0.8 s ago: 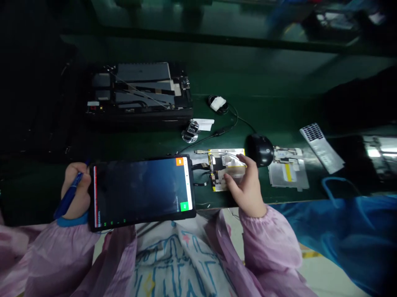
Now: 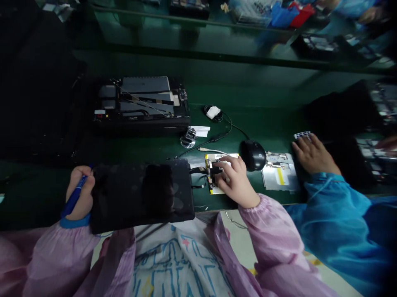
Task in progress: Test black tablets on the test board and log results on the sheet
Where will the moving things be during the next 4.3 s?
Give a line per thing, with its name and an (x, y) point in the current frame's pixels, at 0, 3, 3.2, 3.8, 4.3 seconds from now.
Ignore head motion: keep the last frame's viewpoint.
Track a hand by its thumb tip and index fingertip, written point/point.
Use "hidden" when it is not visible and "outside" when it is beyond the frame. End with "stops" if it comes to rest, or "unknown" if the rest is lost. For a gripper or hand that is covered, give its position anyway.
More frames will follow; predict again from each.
blue pen: hidden (32, 271) (75, 251) (98, 252) (151, 218)
right hand: (218, 175)/(213, 165) (205, 197)/(189, 195) (197, 198)/(184, 192) (159, 227)/(154, 207) (191, 146)/(190, 148)

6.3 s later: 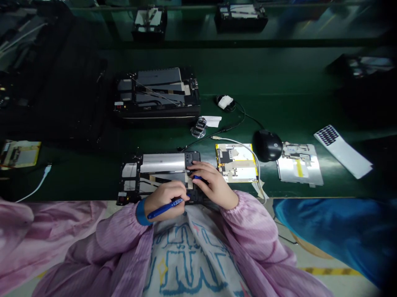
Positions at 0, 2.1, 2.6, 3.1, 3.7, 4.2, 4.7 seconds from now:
black tablet: (161, 177) (150, 44) (103, 48) stops
black tablet: (157, 90) (157, 90) (147, 98) (139, 86) (165, 193) (160, 183) (157, 180)
blue pen: (165, 208) hidden (110, 168) (108, 167) (104, 207) (112, 192) (102, 182)
right hand: (193, 180)/(189, 179) (189, 43)/(191, 46) (168, 82)/(175, 82) (166, 71)/(174, 59) unknown

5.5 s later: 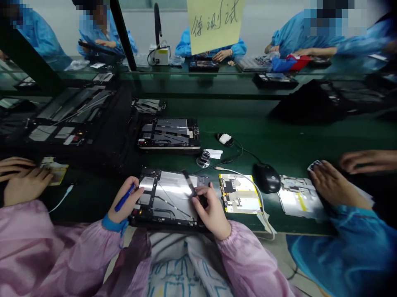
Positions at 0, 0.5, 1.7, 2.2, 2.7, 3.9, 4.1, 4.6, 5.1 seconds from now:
black tablet: (172, 198) (170, 196) (180, 224) (172, 203) (170, 201) (196, 201) stops
blue pen: (125, 197) (107, 216) (132, 282) (117, 203) (131, 191) (221, 188) stops
left hand: (144, 188)/(136, 188) (133, 189)/(120, 198) (135, 262)/(160, 246) (136, 190)/(123, 191) (147, 186)/(133, 183) (221, 184)/(223, 184) stops
right hand: (196, 198)/(197, 198) (192, 205)/(194, 202) (230, 167)/(205, 178) (214, 204)/(204, 187) (233, 187)/(226, 184) (232, 193)/(233, 184) stops

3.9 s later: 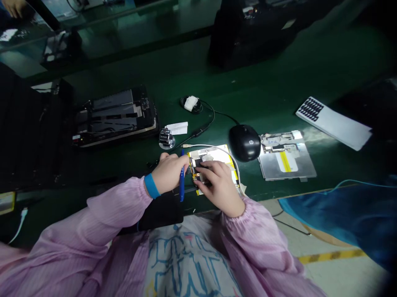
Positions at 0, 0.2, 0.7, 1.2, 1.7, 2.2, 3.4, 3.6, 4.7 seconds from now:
blue pen: (182, 177) (183, 176) (184, 173) (184, 175) (187, 174) (189, 172) (196, 195) (192, 194) (183, 185)
left hand: (182, 172)/(184, 172) (182, 172)/(184, 174) (184, 173)/(185, 170) (182, 175)/(186, 172) (186, 174)/(188, 171) (189, 171)/(189, 168) (203, 188)/(200, 189) (202, 183)/(196, 187) (182, 175)/(184, 182)
right hand: (196, 180)/(196, 169) (196, 180)/(196, 170) (196, 180)/(195, 170) (196, 180)/(196, 170) (197, 180)/(193, 172) (195, 181)/(193, 172) (210, 186)/(204, 187) (207, 182)/(200, 176) (202, 186)/(199, 175)

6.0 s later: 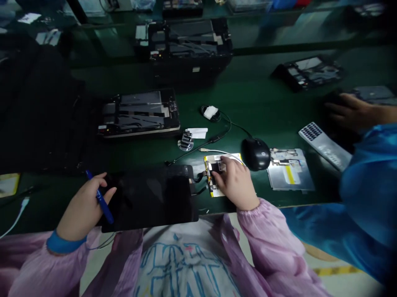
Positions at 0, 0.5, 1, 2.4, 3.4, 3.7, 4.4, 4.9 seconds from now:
black tablet: (151, 197) (146, 205) (149, 200) (145, 209) (149, 205) (152, 202) (153, 198) (152, 198)
blue pen: (99, 197) (81, 201) (90, 193) (85, 199) (86, 194) (88, 192) (91, 193) (92, 192)
clear protective film: hidden hidden hidden (140, 211) (150, 221) (196, 227) (134, 262) (195, 200)
left hand: (116, 187)/(107, 187) (100, 181)/(95, 186) (107, 175)/(102, 181) (87, 185)/(97, 183) (97, 179)/(96, 182) (100, 177)/(96, 180) (111, 181)/(98, 178) (111, 180)/(98, 178)
right hand: (213, 171)/(220, 158) (202, 178)/(208, 161) (175, 195)/(180, 168) (112, 188)/(112, 178) (154, 202)/(157, 204) (217, 185)/(222, 188) outside (214, 182)/(210, 169)

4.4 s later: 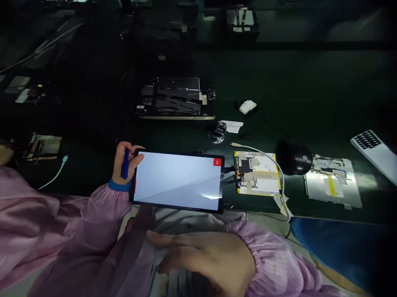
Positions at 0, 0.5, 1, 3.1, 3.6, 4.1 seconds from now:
clear protective film: (171, 231) (243, 182) (261, 139) hidden hidden hidden
left hand: (145, 156)/(132, 151) (145, 154)/(132, 151) (146, 152)/(134, 151) (135, 146)/(133, 150) unknown
right hand: outside/(161, 280) (278, 163)/(265, 153) (312, 109)/(306, 94) (218, 205)/(222, 175) (216, 204)/(218, 175) (221, 205)/(223, 173)

